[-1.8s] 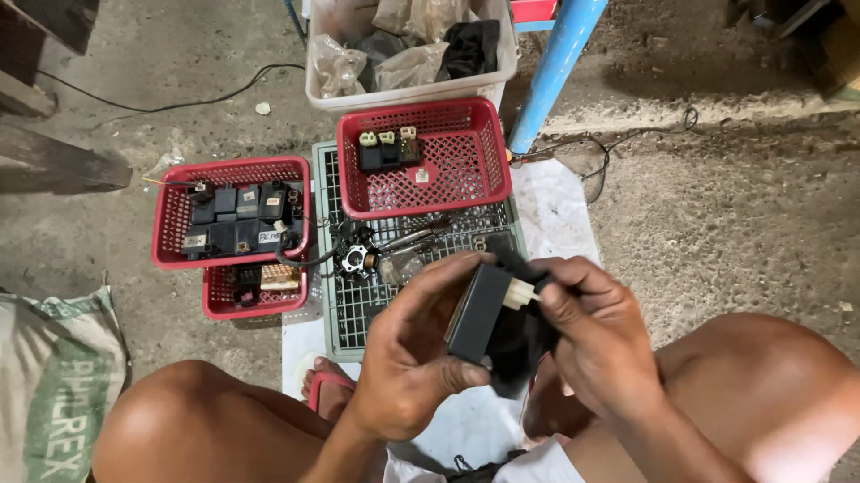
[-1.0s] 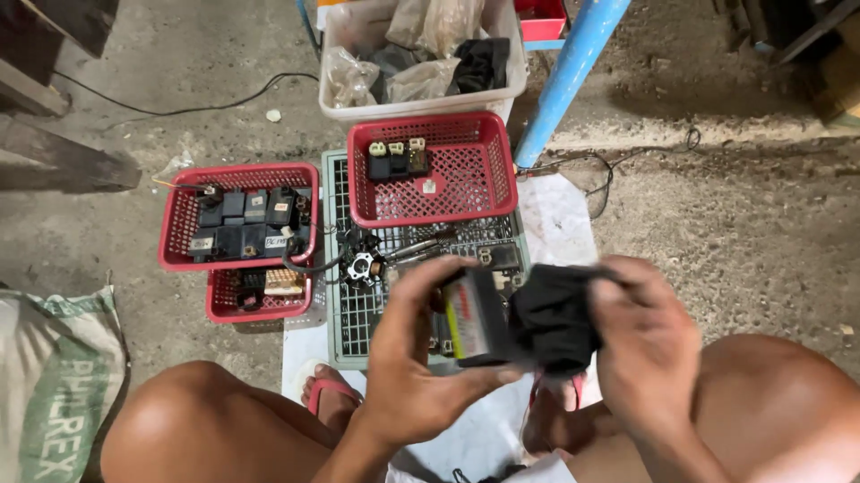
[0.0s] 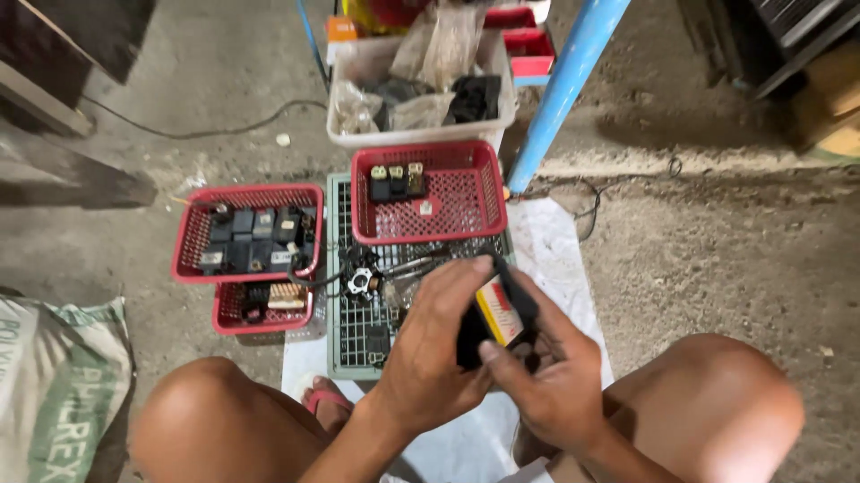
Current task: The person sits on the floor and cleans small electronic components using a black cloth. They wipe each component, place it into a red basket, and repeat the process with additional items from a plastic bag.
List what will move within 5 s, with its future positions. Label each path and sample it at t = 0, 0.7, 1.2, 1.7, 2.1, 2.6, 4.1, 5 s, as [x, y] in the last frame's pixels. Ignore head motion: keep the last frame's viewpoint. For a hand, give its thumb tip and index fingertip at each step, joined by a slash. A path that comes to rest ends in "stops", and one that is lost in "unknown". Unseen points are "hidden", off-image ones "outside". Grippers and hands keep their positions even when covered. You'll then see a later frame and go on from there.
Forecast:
black electronic module with label and white connector: [503, 309] [573, 179] outside outside outside outside outside outside
black cloth: [473, 335] [548, 284] [604, 126] [718, 21] outside [544, 104] outside [548, 63]
left hand: [507, 341]/[485, 268] [580, 261]/[564, 12] [666, 42]/outside [637, 44]/outside outside [562, 13]/outside outside [423, 32]/outside
right hand: [491, 356]/[511, 276] [640, 194]/[603, 134] outside outside outside outside outside outside

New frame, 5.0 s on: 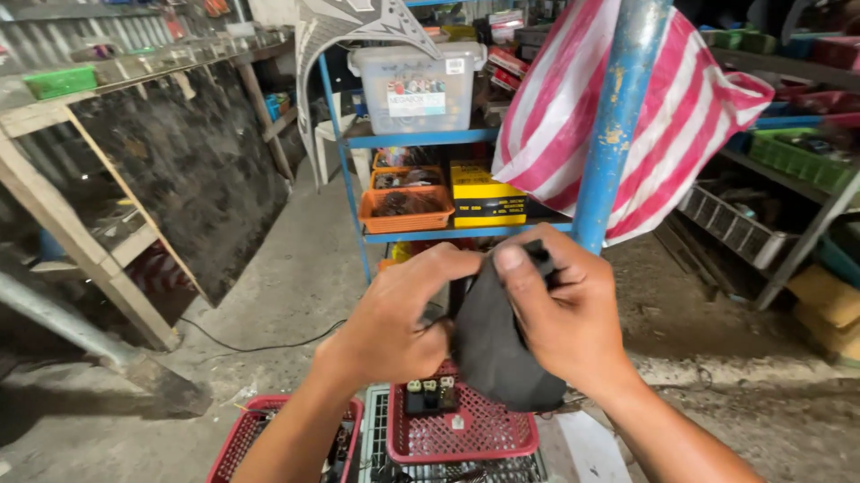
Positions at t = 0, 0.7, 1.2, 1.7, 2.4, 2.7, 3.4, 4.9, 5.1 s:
black electronic module with label and white connector: [460, 295] [465, 289] [484, 309] [497, 289] [462, 271] [469, 280] [487, 276] [460, 264] [460, 270]
black cloth: [500, 335] [497, 339] [531, 332] [550, 327] [491, 345] [523, 369] [522, 358] [498, 338] [511, 353]
left hand: [440, 323]/[479, 270] [452, 322]/[476, 255] [470, 326]/[493, 270] [516, 331]/[512, 254] [457, 297]/[468, 231] [441, 273]/[471, 224] [486, 304]/[493, 227] [457, 282]/[456, 215] [453, 282]/[443, 204]
right hand: [507, 257]/[498, 269] [511, 260]/[492, 229] [541, 248]/[506, 235] [549, 262]/[552, 228] [488, 295]/[469, 252] [515, 320]/[487, 247] [518, 311]/[492, 248] [490, 306]/[476, 230] [498, 299]/[476, 227]

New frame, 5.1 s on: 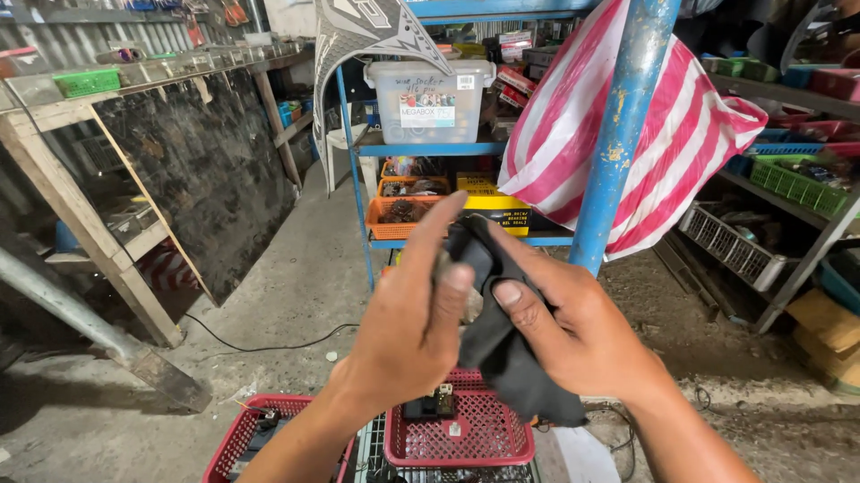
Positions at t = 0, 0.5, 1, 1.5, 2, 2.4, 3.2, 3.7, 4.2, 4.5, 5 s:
black electronic module with label and white connector: [469, 263] [471, 259] [470, 253] [489, 265] [495, 272] [511, 250] [502, 263] [509, 258] [490, 255] [487, 262] [501, 265]
black cloth: [513, 342] [512, 335] [523, 326] [554, 356] [553, 370] [541, 345] [530, 361] [521, 354] [500, 346] [493, 353] [518, 376]
left hand: [464, 271]/[456, 201] [471, 279]/[464, 211] [477, 285]/[481, 215] [495, 290]/[491, 221] [533, 324]/[509, 227] [501, 291]/[490, 288] [470, 282]/[466, 279] [480, 279]/[468, 217] [489, 278]/[482, 226] [484, 283]/[482, 228] [497, 290]/[509, 242]
right hand: [503, 292]/[484, 226] [501, 289]/[483, 235] [511, 287]/[514, 231] [523, 293]/[508, 243] [531, 278]/[515, 255] [545, 258]/[533, 242] [528, 294]/[509, 247] [520, 286]/[524, 204] [518, 278]/[516, 220] [523, 283]/[521, 268] [543, 274]/[551, 277]

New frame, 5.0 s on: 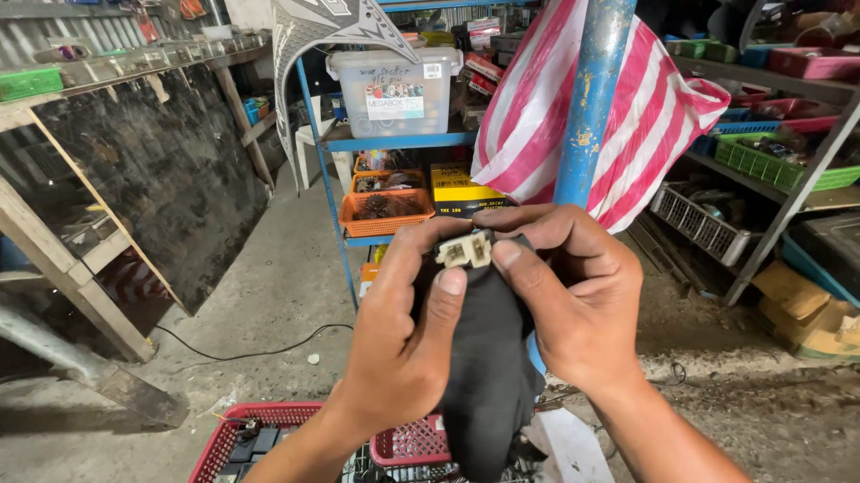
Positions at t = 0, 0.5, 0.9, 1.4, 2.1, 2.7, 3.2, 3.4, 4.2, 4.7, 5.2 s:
black electronic module with label and white connector: [465, 251] [465, 252] [464, 267] [501, 285] [452, 255] [426, 263] [428, 260] [432, 260] [434, 275] [434, 271] [430, 268]
black cloth: [486, 362] [485, 348] [487, 367] [525, 377] [488, 346] [472, 354] [470, 356] [471, 354] [468, 383] [478, 369] [471, 375]
left hand: [460, 276]/[471, 226] [468, 273]/[467, 235] [475, 296]/[465, 232] [520, 332]/[502, 259] [450, 298]/[453, 225] [425, 298]/[445, 236] [434, 282]/[440, 236] [445, 278]/[447, 237] [444, 294]/[440, 245] [449, 289]/[447, 246] [442, 287]/[443, 242]
right hand: [508, 258]/[516, 260] [502, 263]/[512, 260] [510, 248]/[523, 252] [539, 223]/[548, 225] [513, 249]/[515, 238] [506, 256]/[503, 250] [502, 289]/[491, 283] [497, 278]/[486, 270] [468, 300]/[476, 282] [496, 269]/[494, 258] [489, 292]/[482, 275]

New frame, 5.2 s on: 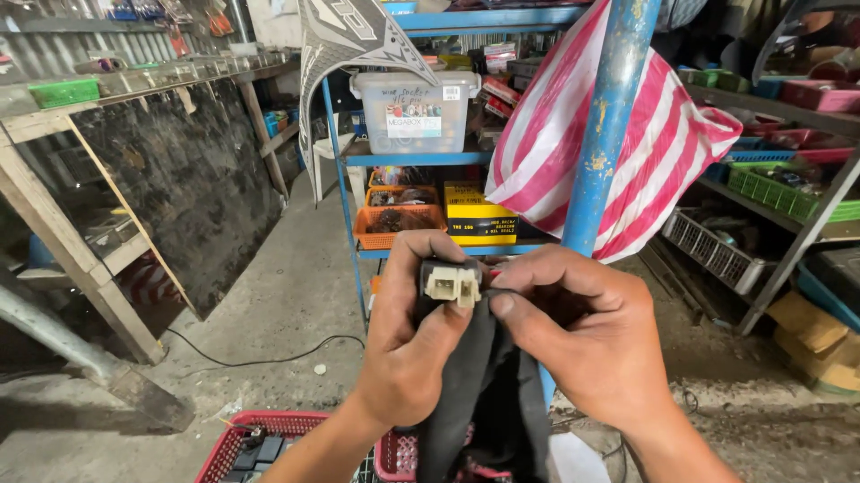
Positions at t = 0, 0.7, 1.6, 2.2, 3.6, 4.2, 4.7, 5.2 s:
black electronic module with label and white connector: [450, 283] [475, 308] [464, 309] [481, 377] [480, 434] [475, 424] [485, 427] [496, 445]
black cloth: [486, 389] [508, 402] [498, 409] [485, 458] outside outside outside outside
left hand: [461, 302]/[463, 258] [473, 332]/[478, 274] [462, 331]/[468, 279] [485, 402]/[490, 359] [474, 455]/[488, 425] [481, 449]/[481, 415] [482, 459]/[483, 407] [481, 472]/[491, 424]
right hand: [505, 309]/[499, 291] [518, 312]/[514, 305] [502, 321]/[500, 306] [512, 422]/[498, 390] [504, 449]/[491, 434] [508, 430]/[493, 434] [501, 475]/[490, 431] [522, 482]/[505, 427]

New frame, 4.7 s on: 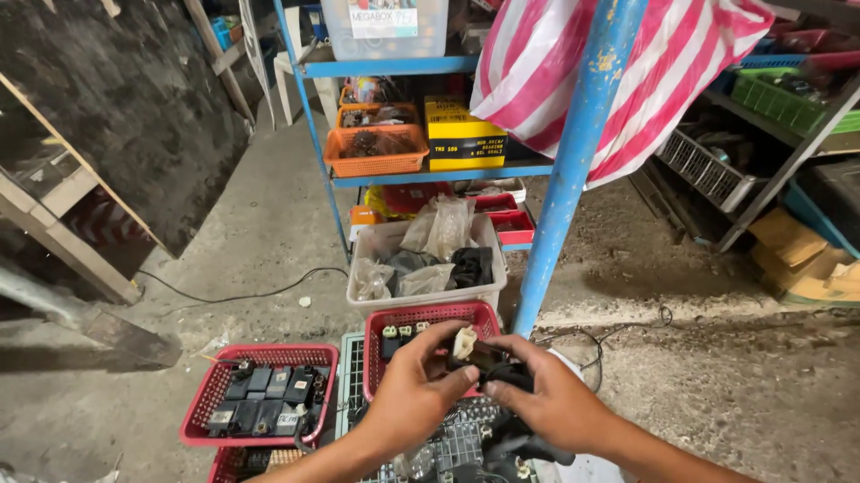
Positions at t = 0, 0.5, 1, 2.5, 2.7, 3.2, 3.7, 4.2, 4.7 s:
black electronic module with label and white connector: [472, 349] [484, 366] [472, 366] [442, 337] [439, 337] stops
black cloth: [517, 416] [533, 414] [529, 422] [476, 411] [476, 411] [476, 411] [499, 455] [479, 390] [481, 412]
left hand: [470, 379]/[470, 328] [469, 393]/[478, 346] [454, 389]/[463, 348] [422, 362]/[422, 328] [421, 367]/[425, 341] [425, 413]/[426, 392] outside/[415, 481] outside/[403, 478] [389, 466]/[393, 456]
right hand: [489, 393]/[477, 351] [511, 399]/[493, 347] [509, 395]/[497, 344] [439, 352]/[457, 354] [441, 354]/[451, 351] [465, 366]/[469, 363] [477, 435]/[488, 437] [476, 396]/[473, 370] [484, 413]/[479, 402]

